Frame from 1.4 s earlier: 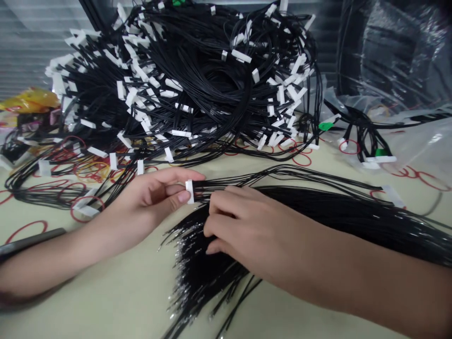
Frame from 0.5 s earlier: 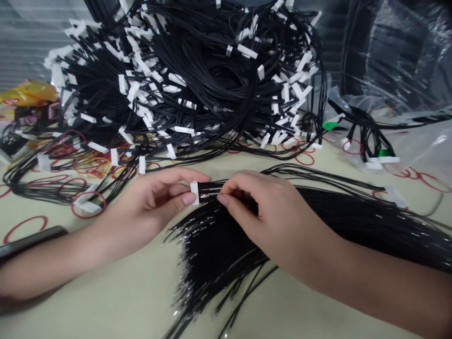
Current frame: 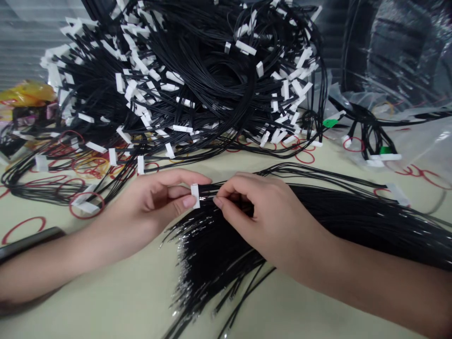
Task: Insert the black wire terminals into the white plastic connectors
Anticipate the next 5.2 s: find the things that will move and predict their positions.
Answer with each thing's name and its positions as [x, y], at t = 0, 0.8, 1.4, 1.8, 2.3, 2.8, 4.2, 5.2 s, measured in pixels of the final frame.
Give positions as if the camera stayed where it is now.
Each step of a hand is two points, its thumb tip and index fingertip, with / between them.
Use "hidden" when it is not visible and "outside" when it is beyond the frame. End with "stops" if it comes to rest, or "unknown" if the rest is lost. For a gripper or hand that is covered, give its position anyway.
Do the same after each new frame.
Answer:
white connector with black wires: [195, 195] [198, 199] [194, 221] [212, 205] [213, 203] [215, 203] [191, 184] [189, 184]
left hand: [197, 198]/[209, 185] [201, 201]/[216, 189] [187, 207]/[210, 202] [195, 240]/[208, 232] [177, 230]/[201, 219] [179, 223]/[235, 219] [188, 186]/[199, 187] [196, 192]/[198, 191]
right hand: [219, 196]/[221, 209] [216, 198]/[216, 214] [257, 206]/[237, 221] [253, 218]/[241, 225] [257, 204]/[231, 219] [241, 207]/[231, 216] [266, 199]/[245, 207] [230, 201]/[220, 212]

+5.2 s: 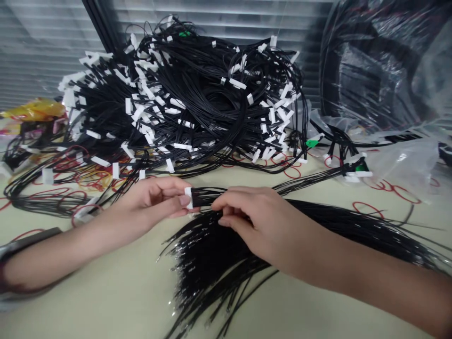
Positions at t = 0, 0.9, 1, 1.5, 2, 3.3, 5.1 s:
white connector with black wires: [189, 198] [190, 200] [189, 200] [190, 200] [190, 200] [191, 206] [198, 207]
left hand: [195, 205]/[196, 203] [193, 203]/[196, 211] [193, 203]/[197, 211] [194, 202]/[197, 211] [197, 207]/[199, 207] [198, 208]/[204, 210] [198, 212]/[204, 219]
right hand: [225, 214]/[216, 224] [224, 205]/[222, 217] [224, 205]/[223, 217] [224, 205]/[222, 218] [222, 210]/[220, 226] [222, 210]/[220, 223] [221, 202]/[219, 215]

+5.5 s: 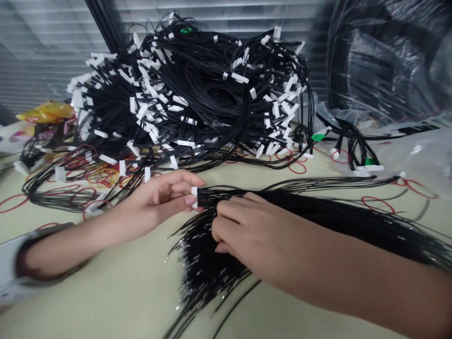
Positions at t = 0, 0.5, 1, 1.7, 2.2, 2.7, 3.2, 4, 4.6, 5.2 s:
white connector with black wires: [195, 197] [192, 198] [192, 200] [193, 202] [193, 203] [195, 208] [195, 207] [196, 204] [198, 210] [202, 220]
black wire with metal terminal: hidden [217, 207] [215, 207] [216, 209] [218, 210] [216, 213] [213, 212] [210, 213] [210, 216] [209, 225]
left hand: [201, 200]/[208, 190] [200, 206]/[207, 197] [200, 204]/[207, 198] [200, 207]/[208, 198] [197, 207]/[207, 201] [197, 209]/[208, 210] unknown
right hand: [230, 247]/[228, 252] [224, 206]/[221, 219] [223, 207]/[226, 220] [223, 209]/[223, 222] [226, 213]/[228, 225] [223, 213]/[228, 227] [218, 211]/[220, 222] [222, 210]/[218, 224] [221, 210]/[216, 224] [222, 215]/[212, 227]

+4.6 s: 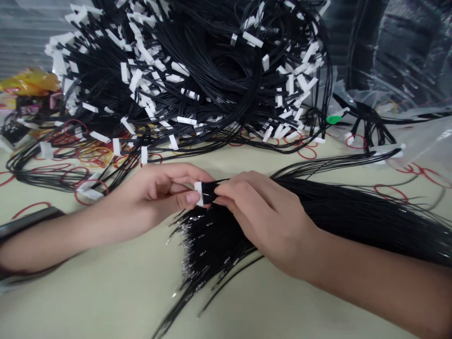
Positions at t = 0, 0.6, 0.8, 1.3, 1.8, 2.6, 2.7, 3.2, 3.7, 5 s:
white connector with black wires: [199, 193] [204, 203] [203, 192] [197, 184] [197, 185] [198, 188] [199, 188] [200, 198] [200, 186] [198, 184]
black wire with metal terminal: [213, 199] [212, 208] [213, 200] hidden hidden hidden hidden hidden hidden hidden
black wire with metal terminal: hidden hidden hidden hidden [217, 193] [216, 195] [216, 195] [212, 201] [213, 198] [213, 194]
left hand: [205, 198]/[216, 191] [205, 206]/[216, 212] [208, 197]/[220, 193] [200, 190]/[213, 179] [206, 191]/[216, 182] [208, 197]/[219, 182] [208, 193]/[219, 182] [209, 203]/[225, 196] [209, 191]/[225, 182] [210, 194]/[220, 179]
right hand: [225, 193]/[218, 208] [228, 198]/[215, 211] [226, 194]/[218, 206] [246, 242]/[231, 247] [230, 187]/[227, 199] [229, 195]/[227, 203] [230, 196]/[227, 203] [222, 198]/[220, 210] [229, 195]/[218, 197] [232, 187]/[222, 194]

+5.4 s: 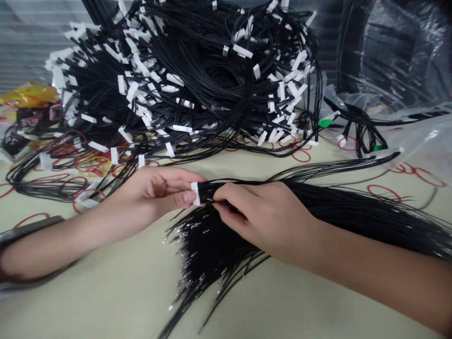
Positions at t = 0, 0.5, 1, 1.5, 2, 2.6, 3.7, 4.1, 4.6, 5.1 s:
black wire with metal terminal: hidden hidden hidden hidden hidden hidden hidden [214, 216] [219, 200] [217, 196]
left hand: [206, 201]/[218, 187] [206, 201]/[220, 189] [203, 197]/[215, 187] [203, 195]/[214, 186] [204, 200]/[214, 191] [203, 204]/[215, 189] [200, 195]/[210, 186] [197, 194]/[204, 190] stops
right hand: [224, 201]/[220, 204] [222, 200]/[222, 207] [230, 201]/[230, 203] [223, 185]/[225, 198] [226, 191]/[209, 191] [222, 199]/[205, 204] [207, 244]/[219, 245] [221, 213]/[215, 225] [225, 200]/[221, 209] [222, 196]/[225, 210]

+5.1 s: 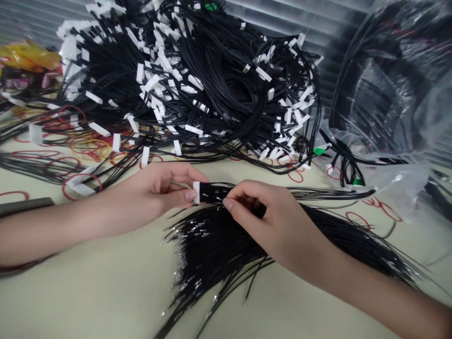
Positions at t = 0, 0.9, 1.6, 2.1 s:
white connector with black wires: [196, 192] [199, 199] stops
black wire with metal terminal: [222, 202] [213, 206] stops
left hand: [204, 195]/[212, 194] [208, 204]/[217, 201] [207, 208]/[217, 201] [209, 208]/[218, 200]
right hand: [227, 202]/[228, 215] [222, 202]/[221, 216] [228, 207]/[216, 217] [228, 205]/[218, 222]

